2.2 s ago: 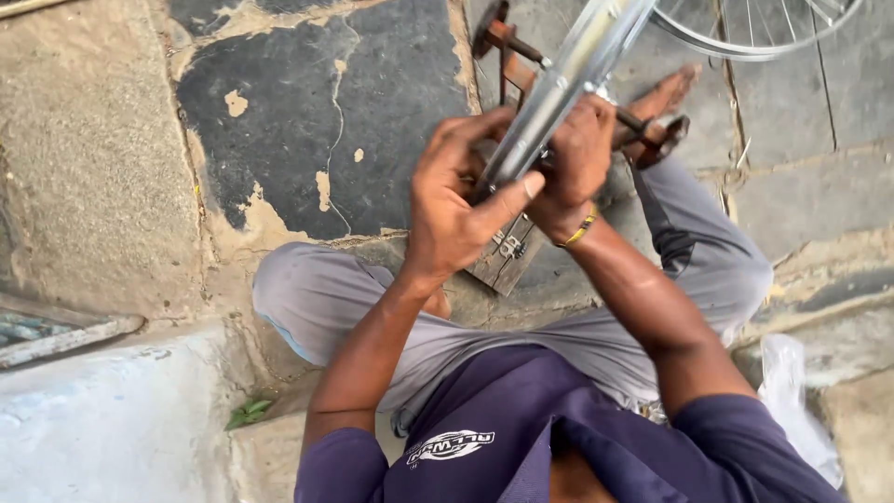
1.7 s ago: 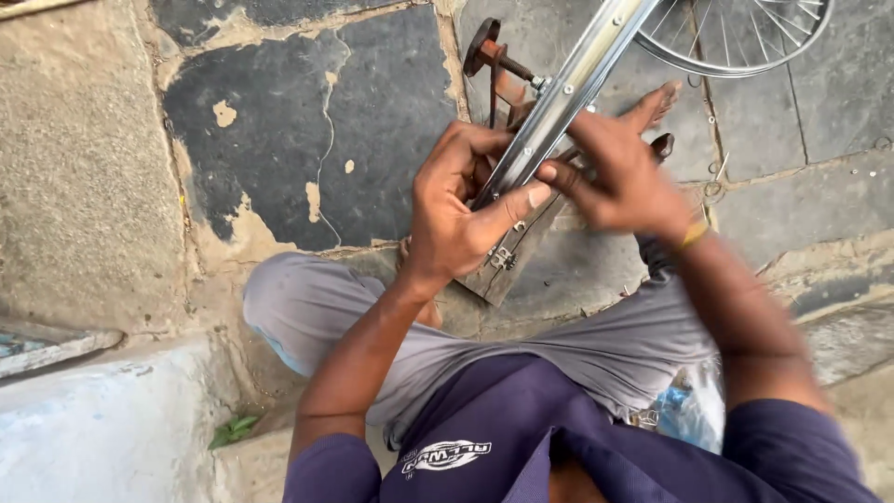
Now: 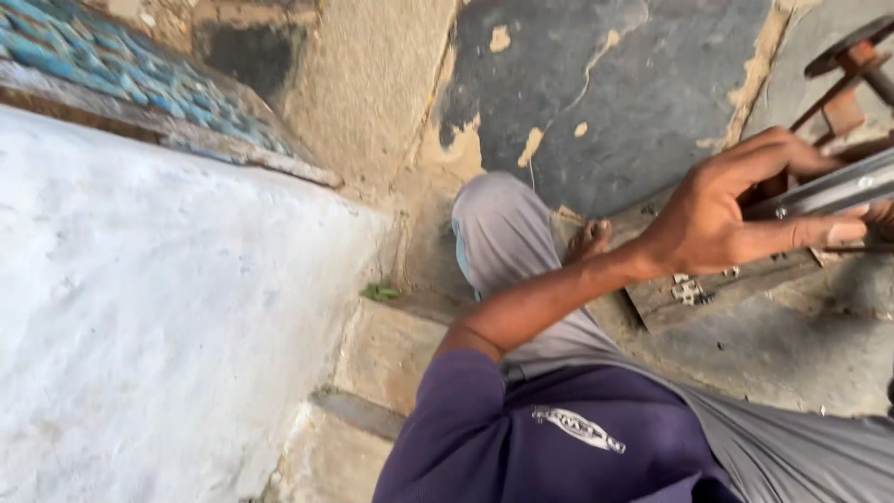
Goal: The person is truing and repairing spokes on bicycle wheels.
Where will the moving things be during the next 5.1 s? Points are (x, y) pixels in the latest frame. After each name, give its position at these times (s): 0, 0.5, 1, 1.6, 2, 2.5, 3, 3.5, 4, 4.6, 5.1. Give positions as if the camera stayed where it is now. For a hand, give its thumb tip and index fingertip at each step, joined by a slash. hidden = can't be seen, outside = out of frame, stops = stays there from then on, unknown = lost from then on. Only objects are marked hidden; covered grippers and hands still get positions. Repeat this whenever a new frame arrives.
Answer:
silver spoked bicycle wheel: (845, 189) (834, 185) (862, 187) outside outside outside (783, 195) (678, 217) (678, 214) (676, 214) (707, 209)
round metal spoke key: hidden hidden hidden hidden hidden hidden (841, 249) (692, 271) stops
left hand: (835, 238)/(840, 190) (847, 231)/(866, 177) (877, 221)/(879, 159) (857, 235)/(864, 170) (846, 228)/(838, 198) (842, 208)/(832, 182) (672, 191)/(691, 203) (599, 240)/(603, 242) (645, 290)/(650, 250) (662, 284)/(658, 262) (673, 279)/(665, 257)

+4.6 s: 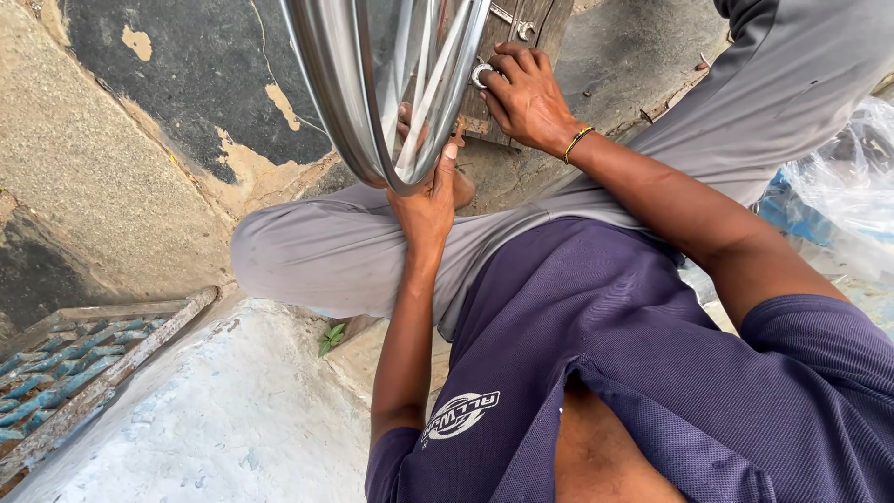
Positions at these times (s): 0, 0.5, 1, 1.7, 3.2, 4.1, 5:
silver spoked bicycle wheel: (391, 77) (386, 69) (384, 70) outside outside (341, 4) outside
round metal spoke key: (482, 75) (482, 78) (481, 76) hidden hidden hidden (353, 72)
left hand: (453, 149)/(432, 128) (436, 165)/(415, 146) (316, 233)/(320, 194) (394, 158)/(345, 143) (280, 186)/(299, 177) (292, 187)/(314, 158) (249, 135)/(270, 57)
right hand: (485, 94)/(482, 74) (483, 95)/(482, 76) (483, 95)/(482, 77) (381, 169)/(290, 102) (404, 87)/(406, 33) (365, 86)/(364, 56) (342, 113)/outside

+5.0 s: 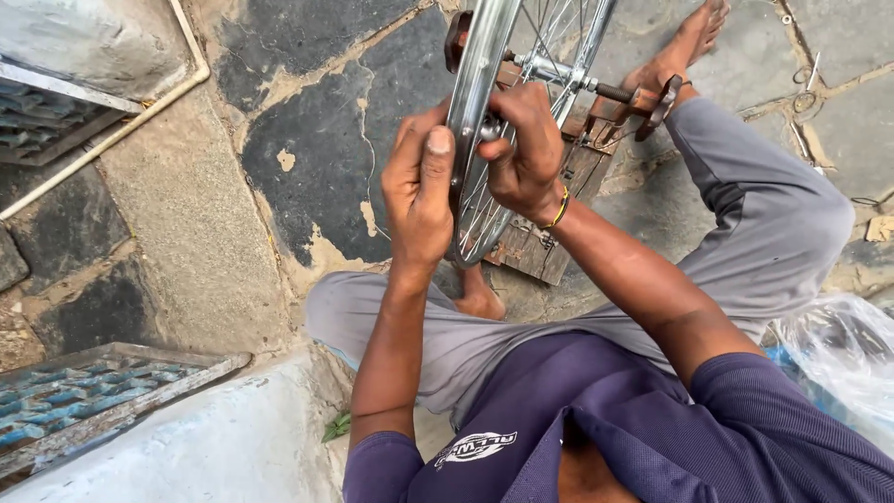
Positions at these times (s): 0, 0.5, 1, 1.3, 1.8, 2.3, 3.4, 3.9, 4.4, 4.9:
silver spoked bicycle wheel: (517, 77) (521, 47) (490, 132) (492, 143) (498, 141) (549, 116) (460, 195) (455, 196) (462, 192) (523, 134)
round metal spoke key: (490, 130) hidden hidden hidden hidden (598, 140) hidden hidden hidden hidden
left hand: (440, 132)/(458, 108) (474, 121)/(483, 101) (472, 121)/(473, 104) (470, 135)/(483, 120) (476, 126)/(489, 118) (438, 199)/(437, 191) (470, 245)/(465, 235) (487, 249)/(477, 231) (500, 245)/(484, 227) (463, 148)/(421, 112)
right hand: (480, 145)/(488, 97) (509, 144)/(513, 98) (527, 86)/(521, 73) (530, 95)/(522, 94) (513, 121)/(504, 117) (590, 152)/(598, 133) (514, 217)/(551, 233) (519, 215)/(551, 237) (520, 215)/(551, 237) (523, 209)/(555, 230)

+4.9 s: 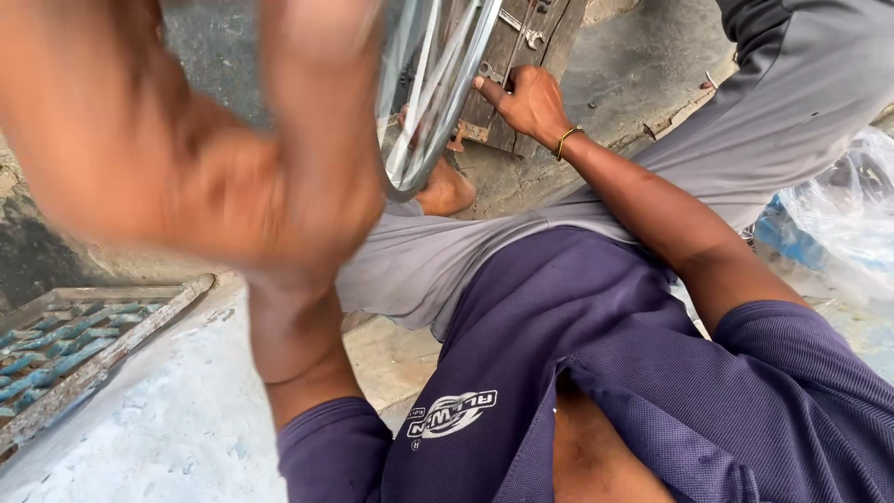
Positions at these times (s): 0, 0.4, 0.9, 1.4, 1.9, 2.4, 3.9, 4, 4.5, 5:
silver spoked bicycle wheel: (426, 77) (384, 61) (374, 90) (403, 90) (381, 44) (345, 70) (348, 110) (351, 88) (393, 84) (407, 78)
round metal spoke key: hidden hidden hidden (435, 160) (386, 138) hidden hidden hidden hidden (353, 212)
left hand: (327, 132)/(228, 78) (387, 100)/(278, 44) (438, 171)/(416, 153) (416, 214)/(352, 179) (382, 220)/(308, 175) (371, 236)/(318, 202) (376, 254)/(307, 207) (377, 257)/(312, 207) (326, 230)/(311, 211) (294, 239)/(289, 216)
right hand: (475, 84)/(519, 104) (473, 85)/(513, 107) (469, 92)/(510, 113) (450, 179)/(439, 149) (384, 156)/(373, 114) (380, 232)/(286, 176) (391, 189)/(371, 184) (397, 199)/(371, 197) (417, 149)/(370, 137) (354, 247)/(377, 188)

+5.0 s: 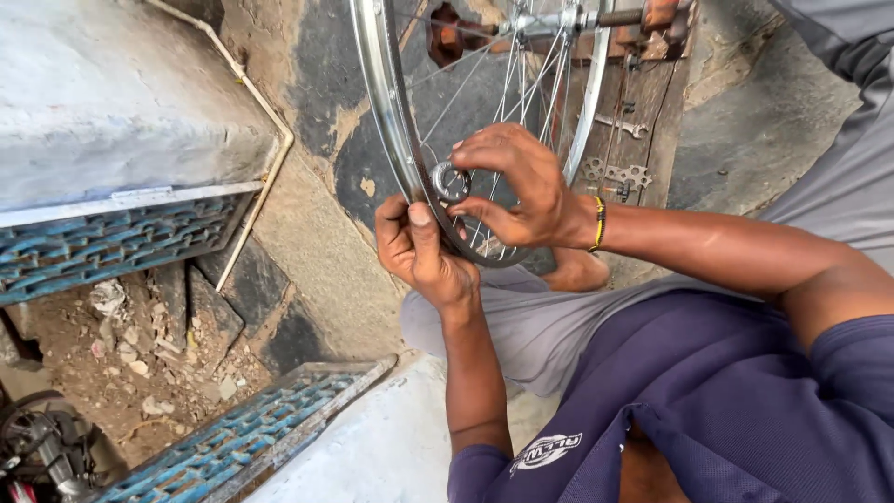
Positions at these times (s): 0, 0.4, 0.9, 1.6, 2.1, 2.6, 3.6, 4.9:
silver spoked bicycle wheel: (482, 91) (483, 90) (475, 92) (477, 87) (464, 147) (507, 154) (505, 153) (480, 149)
round metal spoke key: (450, 182) (451, 182) (451, 187) (449, 193) (517, 77) (584, 162) (579, 153) (580, 151)
left hand: (415, 207)/(415, 199) (421, 210)/(413, 199) (422, 209)/(422, 201) (414, 204)/(436, 208) (402, 202)/(395, 165) (454, 216)/(468, 210) (546, 213)/(540, 202) (489, 153)/(437, 145)
right hand: (453, 210)/(464, 162) (452, 221)/(450, 174) (452, 222)/(454, 172) (474, 219)/(446, 175) (519, 116)/(524, 101) (585, 174)/(585, 158) (580, 167)/(580, 154) (580, 165)/(579, 153)

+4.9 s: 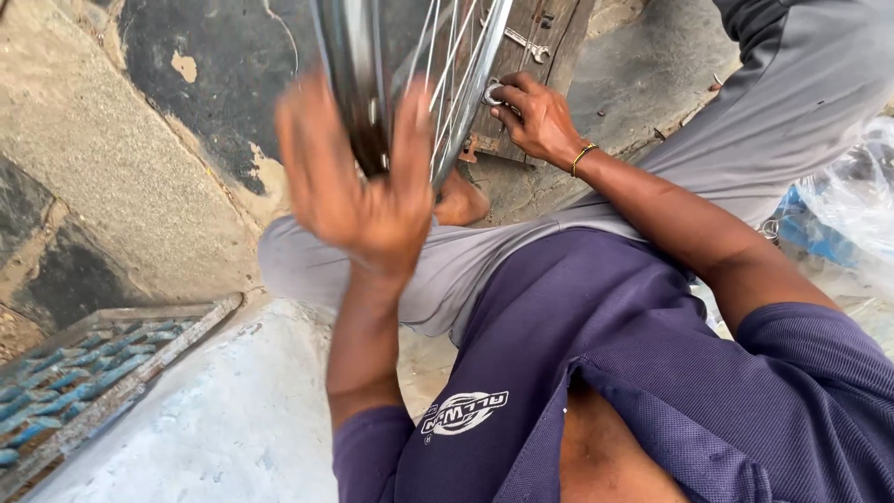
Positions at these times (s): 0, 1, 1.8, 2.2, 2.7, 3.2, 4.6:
silver spoked bicycle wheel: (405, 77) (370, 17) (265, 35) (272, 89) (274, 89) (272, 166) (428, 119)
round metal spoke key: (494, 94) hidden hidden hidden hidden hidden (496, 121)
left hand: (416, 84)/(342, 61) (397, 190)/(336, 156) (340, 211)/(294, 161) (329, 221)/(269, 154) (335, 212)/(260, 160) (322, 201)/(196, 121) (461, 197)/(446, 178)
right hand: (494, 110)/(493, 95) (402, 161)/(378, 126) (379, 143)/(293, 125) (382, 150)/(358, 136) (335, 123)/(309, 98) (411, 49)/(412, 15) (496, 137)/(496, 122)

